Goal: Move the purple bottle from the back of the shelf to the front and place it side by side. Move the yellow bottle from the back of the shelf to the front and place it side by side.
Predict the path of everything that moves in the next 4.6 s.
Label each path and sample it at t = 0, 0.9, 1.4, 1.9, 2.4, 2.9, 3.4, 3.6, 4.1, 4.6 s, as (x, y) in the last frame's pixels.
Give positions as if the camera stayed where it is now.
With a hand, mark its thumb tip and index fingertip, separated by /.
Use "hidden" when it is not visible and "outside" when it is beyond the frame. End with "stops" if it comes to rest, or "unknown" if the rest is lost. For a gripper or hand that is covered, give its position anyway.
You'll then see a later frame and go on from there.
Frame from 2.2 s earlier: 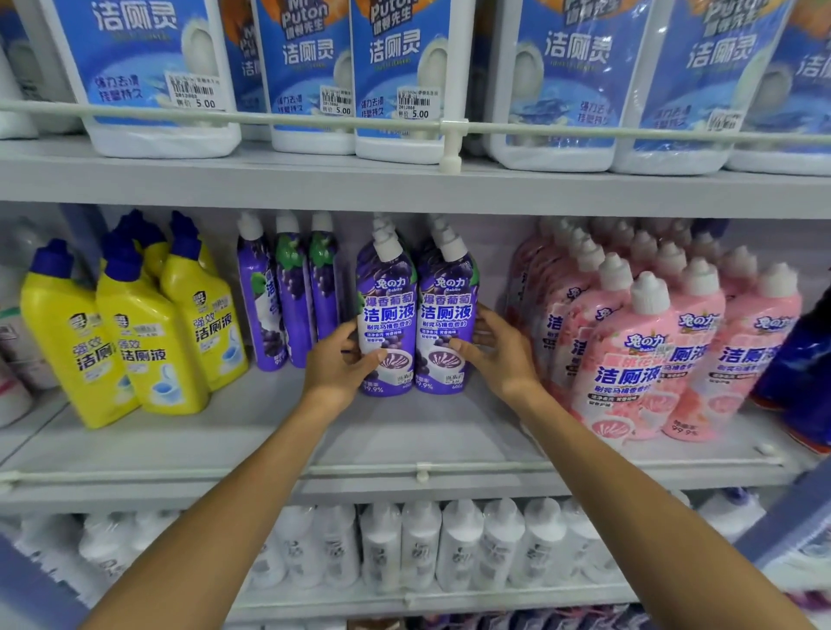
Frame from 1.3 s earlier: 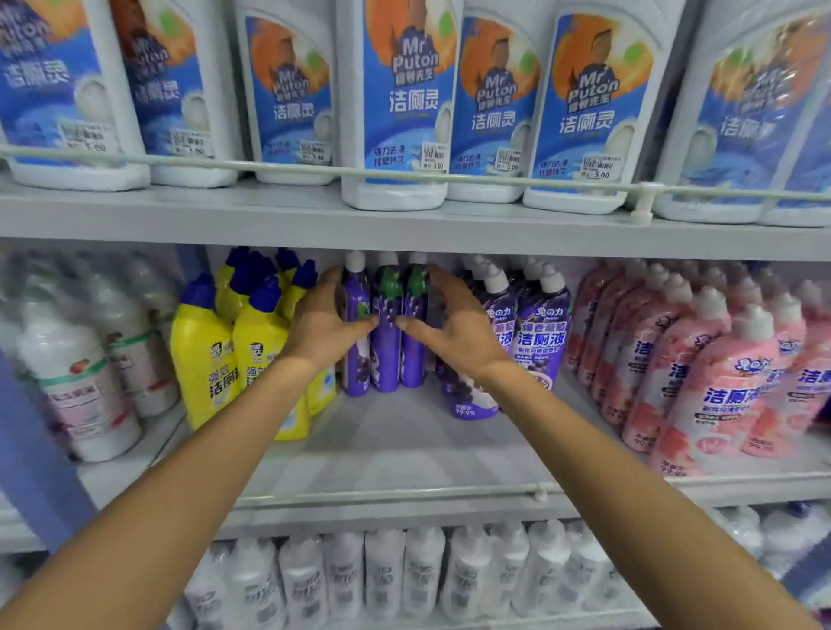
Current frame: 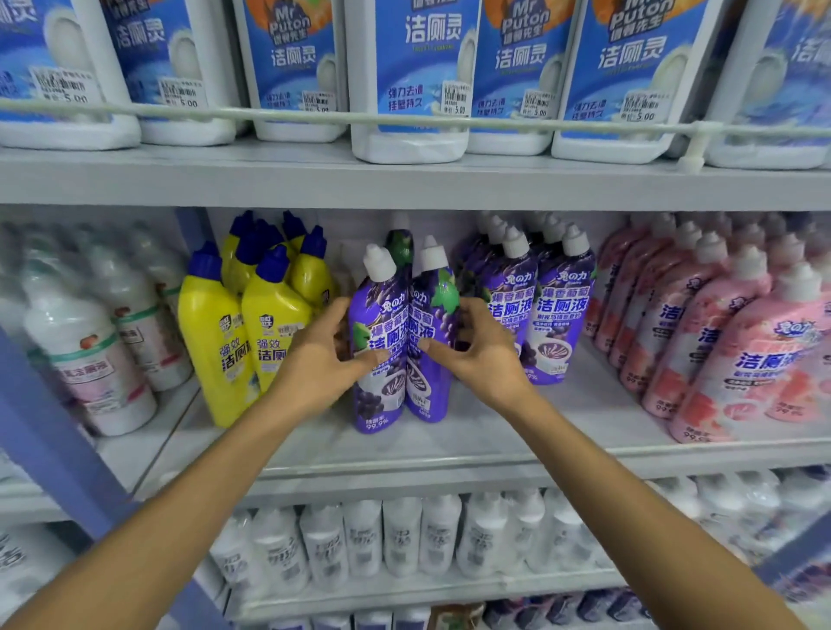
purple cleaner bottle: (379, 344) (514, 343) (524, 331) (529, 334) (518, 313) stops
purple cleaner bottle: (431, 335) (574, 346) (575, 331) (572, 330) (585, 318) stops
purple cleaner bottle: (400, 249) (400, 249) (400, 249) (400, 249) (400, 249) (400, 249) (397, 299) (400, 299) (405, 336) (488, 361)
yellow bottle with blue cap: (275, 325) (275, 325) (275, 325) (275, 325) (275, 325) (275, 325) (286, 339) (290, 341) (294, 347) (377, 330)
left hand: (386, 355)/(376, 311) (502, 368)/(495, 334) (504, 355)/(490, 314) (504, 362)/(485, 330) (449, 368)/(420, 327) (281, 379)/(246, 334) (293, 324)/(264, 271) (292, 315)/(261, 277) (306, 330)/(278, 302) (380, 334)/(362, 316)
right hand: (419, 345)/(445, 309) (588, 360)/(596, 325) (586, 348)/(597, 312) (583, 352)/(594, 318) (601, 367)/(610, 315) (445, 377)/(465, 318) (376, 281)/(409, 251) (398, 275)/(417, 256) (415, 331)/(426, 294) (500, 358)/(504, 322)

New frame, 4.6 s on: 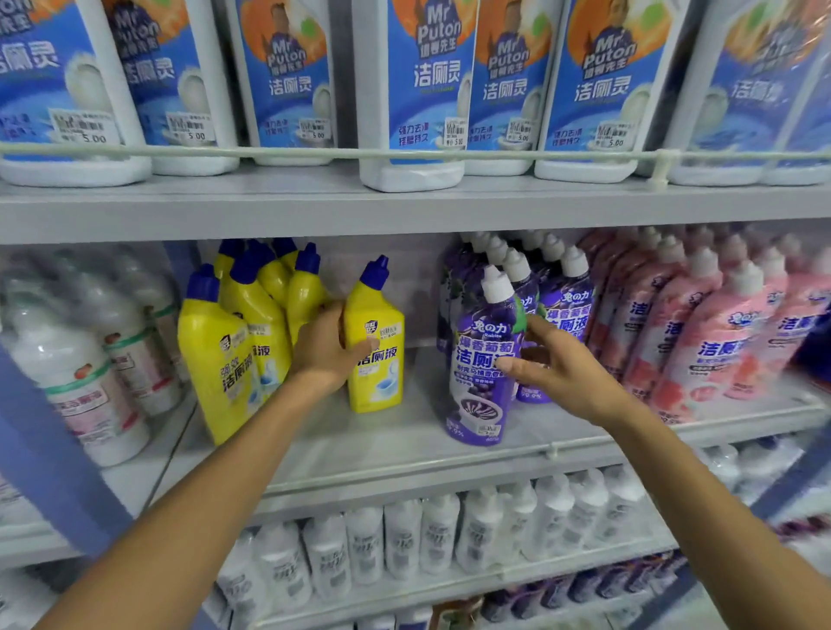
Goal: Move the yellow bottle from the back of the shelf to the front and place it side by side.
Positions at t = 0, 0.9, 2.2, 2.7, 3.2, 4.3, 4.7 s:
purple cleaner bottle: (484, 364) (515, 356) (527, 346) stops
yellow bottle with blue cap: (374, 340) (386, 311) (380, 297) stops
yellow bottle with blue cap: (218, 361) (218, 361) (218, 361) (220, 365) (219, 362) (259, 373) (206, 380)
yellow bottle with blue cap: (305, 296) (305, 296) (305, 296) (305, 296) (313, 332) (348, 356) (341, 358)
left hand: (378, 344)/(359, 328) (388, 318)/(362, 299) (311, 402)/(293, 351) (241, 380)/(200, 330) (229, 358)/(199, 340) (267, 375)/(240, 358) (215, 379)/(178, 368)
right hand: (496, 361)/(496, 327) (537, 357)/(541, 327) (493, 424)/(504, 365) (319, 375)/(345, 302) (284, 331)/(314, 293) (341, 361)/(347, 318) (330, 370)/(337, 324)

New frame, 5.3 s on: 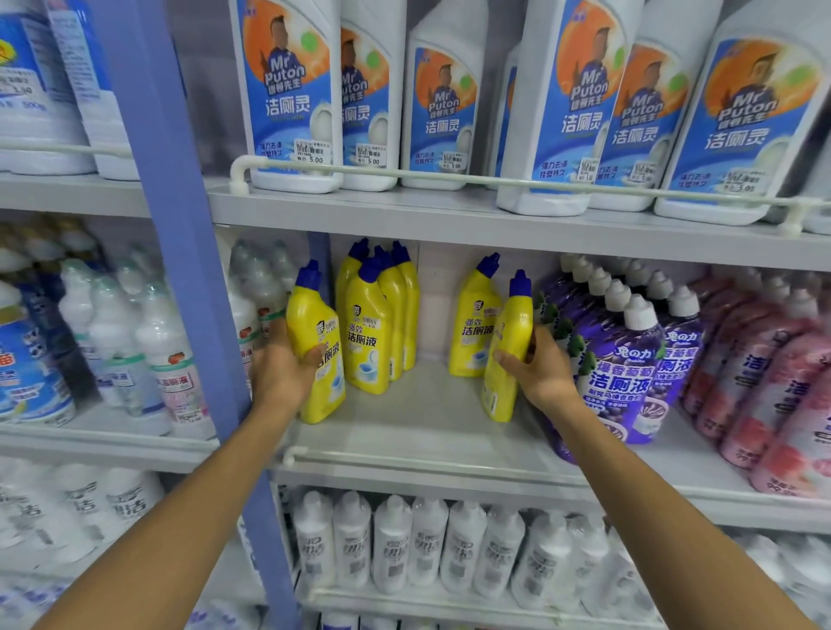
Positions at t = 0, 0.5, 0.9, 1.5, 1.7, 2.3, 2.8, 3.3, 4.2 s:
yellow bottle with blue cap: (316, 348) (318, 349) (304, 314) stops
yellow bottle with blue cap: (508, 351) (510, 351) (518, 325) stops
yellow bottle with blue cap: (369, 330) (369, 330) (369, 330) (375, 332) (377, 332) (382, 337) (361, 358) (338, 364) (316, 365)
yellow bottle with blue cap: (408, 299) (408, 299) (408, 299) (417, 307) (418, 308) (425, 314) (436, 342) (458, 369) (531, 388)
left hand: (326, 347)/(295, 334) (337, 346)/(303, 309) (400, 330)/(363, 289) (383, 310)/(363, 282) (390, 315)/(361, 272) (402, 327)/(371, 278) (370, 356)/(355, 293) (347, 359)/(331, 301) (314, 365)/(294, 312)
right hand: (495, 353)/(516, 336) (506, 359)/(530, 323) (440, 341)/(456, 301) (388, 292)/(406, 265) (387, 294)/(406, 268) (416, 297)/(425, 281) (440, 323)/(443, 302) (457, 362)/(470, 342) (536, 383)/(561, 341)

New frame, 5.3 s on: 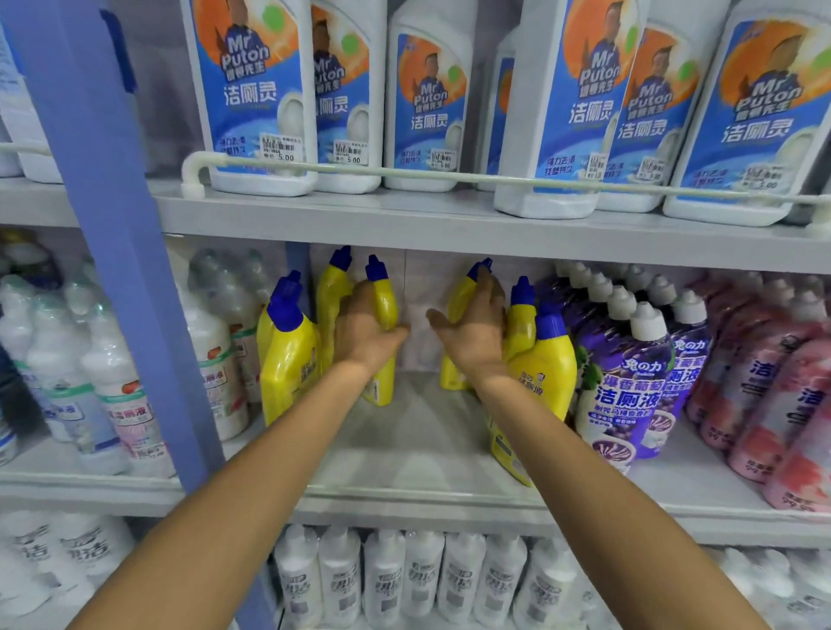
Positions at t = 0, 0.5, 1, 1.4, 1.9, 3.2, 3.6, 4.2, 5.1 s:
yellow bottle with blue cap: (461, 318) (443, 335) (433, 351) (438, 344) (436, 332) (430, 317) stops
yellow bottle with blue cap: (290, 364) (290, 364) (290, 364) (290, 364) (290, 364) (290, 364) (290, 364) (296, 384) (377, 375)
yellow bottle with blue cap: (541, 383) (541, 383) (541, 383) (541, 383) (541, 383) (541, 383) (541, 383) (537, 397) (452, 384)
yellow bottle with blue cap: (380, 331) (375, 332) (383, 345) (378, 341) (382, 330) (384, 315) (392, 311) stops
left hand: (409, 328)/(378, 296) (388, 322)/(380, 294) (393, 359)/(377, 342) (376, 349)/(364, 333) (382, 366)/(371, 342) (394, 374)/(380, 354) (354, 416)/(333, 369) (309, 397)/(274, 379) (380, 393)/(364, 370)
right hand: (431, 313)/(484, 273) (426, 317)/(459, 299) (423, 366)/(463, 333) (436, 362)/(460, 358) (440, 361)/(453, 353) (429, 380)/(447, 352) (468, 412)/(484, 362) (530, 398)/(567, 353) (474, 346)/(461, 330)

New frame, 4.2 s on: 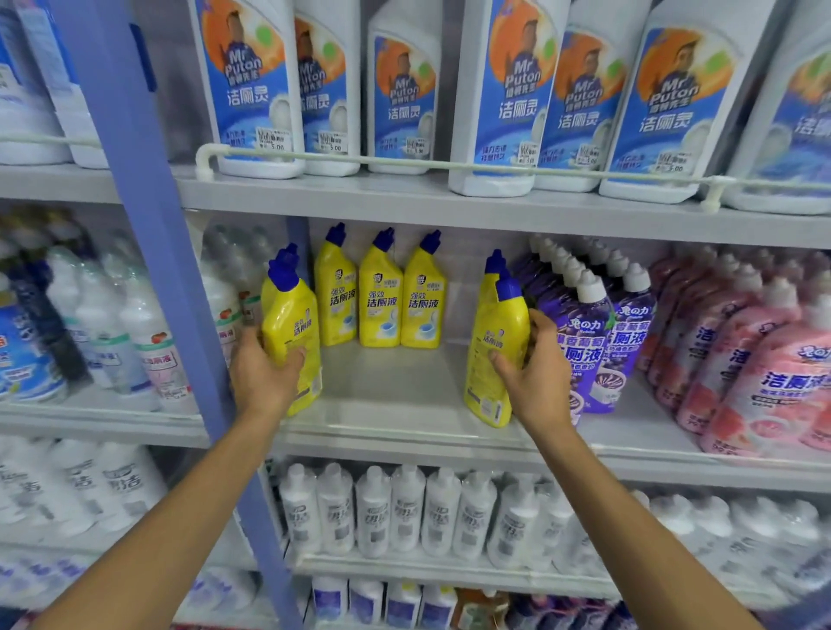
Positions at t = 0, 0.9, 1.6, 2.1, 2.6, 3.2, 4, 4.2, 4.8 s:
yellow bottle with blue cap: (292, 338) (358, 331) (355, 328) (355, 328) (353, 328) (364, 309) (372, 292) (371, 292) (361, 241)
yellow bottle with blue cap: (497, 353) (419, 339) (412, 333) (411, 332) (410, 334) (413, 313) (415, 295) (414, 294) (380, 281)
left hand: (305, 350)/(275, 335) (366, 350)/(353, 330) (374, 350)/(347, 322) (373, 333)/(367, 297) (387, 337)/(350, 312) (377, 348)/(357, 334) (380, 327)/(363, 315) (380, 329)/(365, 315) (324, 349)/(301, 316)
right hand: (491, 353)/(524, 316) (444, 308)/(435, 296) (406, 338)/(440, 302) (405, 338)/(443, 302) (408, 353)/(448, 320) (409, 346)/(440, 334) (409, 327)/(440, 321) (411, 328)/(439, 320) (449, 351)/(470, 312)

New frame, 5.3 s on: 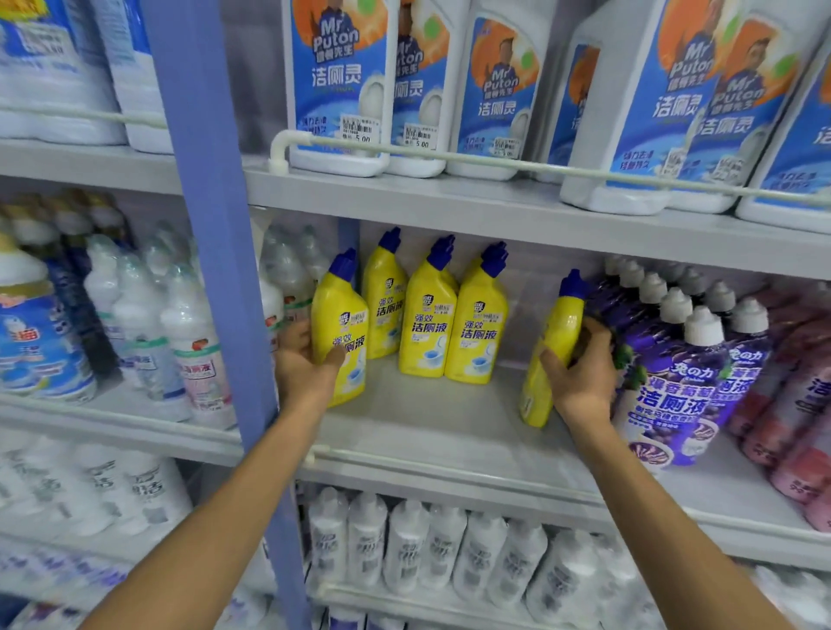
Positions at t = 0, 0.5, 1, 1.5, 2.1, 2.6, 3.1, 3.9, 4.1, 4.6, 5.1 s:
yellow bottle with blue cap: (340, 331) (412, 357) (430, 351) (426, 349) (424, 335) (427, 329) stops
yellow bottle with blue cap: (553, 351) (506, 371) (492, 362) (490, 359) (488, 342) (486, 333) stops
yellow bottle with blue cap: (383, 296) (383, 296) (383, 296) (383, 296) (383, 296) (383, 296) (388, 287) (379, 317) (376, 332) (392, 338) (423, 337)
left hand: (347, 350)/(320, 327) (402, 379)/(392, 355) (422, 382)/(406, 357) (424, 373)/(412, 345) (417, 363)/(411, 341) (419, 355)/(410, 336) (397, 306)/(385, 297) (384, 312)/(370, 298) (380, 327)/(365, 313) (396, 350)/(386, 335) (412, 368)/(407, 350)
right hand: (539, 348)/(575, 323) (508, 392)/(521, 366) (472, 382)/(502, 361) (467, 343)/(497, 318) (464, 358)/(508, 331) (467, 352)/(508, 330) (470, 354)/(507, 333) (474, 359)/(502, 339) (474, 360)/(502, 340) (481, 358)/(506, 336) (489, 354)/(505, 340)

